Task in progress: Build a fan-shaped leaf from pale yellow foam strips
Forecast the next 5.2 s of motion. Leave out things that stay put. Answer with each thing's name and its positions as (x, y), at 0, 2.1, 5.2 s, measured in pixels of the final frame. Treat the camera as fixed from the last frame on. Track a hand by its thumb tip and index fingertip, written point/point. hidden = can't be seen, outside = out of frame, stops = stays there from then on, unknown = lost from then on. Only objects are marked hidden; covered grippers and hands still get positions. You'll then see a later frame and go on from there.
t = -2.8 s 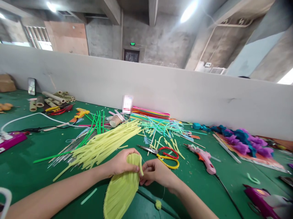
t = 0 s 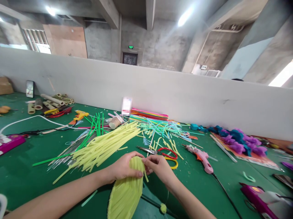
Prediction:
pale yellow fan-shaped leaf: (126, 190) (136, 150) (137, 156)
left hand: (144, 177)/(144, 160) (141, 153)/(143, 148) (142, 153)/(141, 152)

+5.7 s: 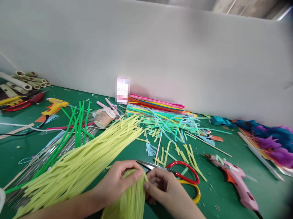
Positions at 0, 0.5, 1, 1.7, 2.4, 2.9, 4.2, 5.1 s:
pale yellow fan-shaped leaf: (128, 200) (125, 211) (125, 215) (122, 217) (120, 215) (123, 208) (120, 216) (125, 209)
scissors with red and yellow handles: (168, 173) (168, 173) (168, 173) (168, 173) (168, 173) (167, 174) (176, 190) (188, 182)
left hand: (143, 174)/(143, 176) (144, 176)/(141, 178) (144, 178)/(142, 178) (143, 184)/(142, 176) (142, 182)/(142, 175) (142, 175)/(144, 177) (141, 171)/(144, 173) (142, 177)/(143, 167)
right hand: (139, 187)/(145, 187) (141, 185)/(144, 189) (146, 192)/(147, 194) (142, 189)/(147, 195) (142, 190)/(144, 188) (183, 184)/(172, 167) (189, 193)/(177, 176) (200, 188)/(188, 172)

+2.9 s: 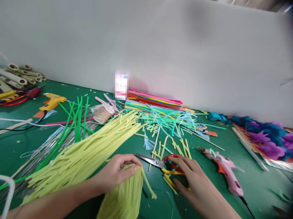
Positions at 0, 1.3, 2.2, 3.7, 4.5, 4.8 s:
pale yellow fan-shaped leaf: (123, 195) (120, 201) (125, 196) (124, 199) (120, 175) (131, 178)
scissors with red and yellow handles: (164, 165) (171, 180) (183, 173) (167, 173) (177, 164) (168, 157)
left hand: (140, 167)/(142, 169) (139, 163)/(142, 165) (140, 168)/(141, 159) (140, 174)/(142, 162) (133, 153)/(136, 151) (122, 175)/(134, 178)
right hand: (178, 174)/(169, 159) (183, 182)/(173, 167) (193, 178)/(183, 164) (174, 171)/(167, 168) (183, 172)/(178, 159) (167, 162)/(160, 162)

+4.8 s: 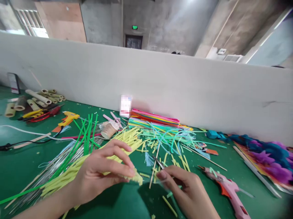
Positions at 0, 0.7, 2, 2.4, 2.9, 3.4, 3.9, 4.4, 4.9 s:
pale yellow fan-shaped leaf: (132, 176) (132, 156) (134, 165) (128, 162) (131, 163) (128, 161) (133, 164) (130, 161) (130, 161)
scissors with red and yellow handles: (164, 170) (177, 184) stops
left hand: (126, 175)/(134, 175) (135, 175)/(137, 163) (143, 191)/(144, 175) (138, 182)/(138, 166) (142, 191)/(144, 182) (138, 182)/(135, 170) (140, 187)/(140, 179) (133, 174)/(134, 177) (138, 181)/(137, 184)
right hand: (162, 173)/(158, 174) (165, 186)/(158, 172) (152, 192)/(148, 180) (149, 195)/(146, 195) (144, 197)/(146, 198) (144, 192)/(147, 195) (146, 189)/(144, 190) (139, 195)/(138, 199) (139, 195)/(138, 199)

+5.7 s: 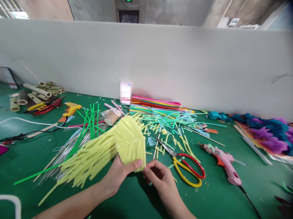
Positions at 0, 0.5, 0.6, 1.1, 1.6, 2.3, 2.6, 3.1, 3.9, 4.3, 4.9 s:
pale yellow fan-shaped leaf: (130, 144) (134, 143) (135, 143) (131, 144) (133, 145) (133, 144) (130, 145) (129, 145) (126, 145) (115, 183) (119, 179)
left hand: (142, 160)/(140, 154) (144, 164)/(142, 155) (144, 165)/(142, 155) (141, 158)/(140, 150) (141, 159)/(141, 150) (136, 151)/(140, 148) (145, 165)/(142, 167) (145, 167)/(143, 167) (136, 160)/(139, 153) (132, 167)/(137, 154) (126, 144)/(135, 147)
right hand: (144, 167)/(146, 173) (142, 172)/(145, 177) (142, 172)/(145, 178) (140, 172)/(141, 175) (140, 171)/(141, 176) (145, 166)/(144, 172) (149, 164)/(147, 169) (148, 165)/(148, 170) (154, 162)/(151, 158) (155, 164)/(150, 160) (152, 170)/(150, 172)

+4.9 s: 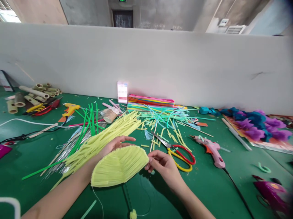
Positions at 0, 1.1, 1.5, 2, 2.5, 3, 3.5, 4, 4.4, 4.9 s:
pale yellow fan-shaped leaf: (120, 166) (113, 186) (113, 187) (114, 189) (115, 189) (115, 188) (115, 193) (116, 195) stops
left hand: (125, 137)/(134, 140) (138, 170)/(137, 161) (137, 171)/(136, 166) (137, 170)/(136, 165) (139, 174)/(137, 165) (140, 174)/(138, 166) (139, 192)/(141, 176) (141, 185)/(141, 175) (141, 181)/(138, 178) (143, 177)/(138, 178)
right hand: (149, 156)/(147, 160) (140, 165)/(141, 170) (143, 166)/(144, 170) (149, 167)/(143, 171) (143, 163)/(142, 169) (142, 165)/(141, 170) (142, 166)/(143, 174) (144, 167)/(144, 172) (142, 171)/(142, 172) (139, 168)/(142, 172)

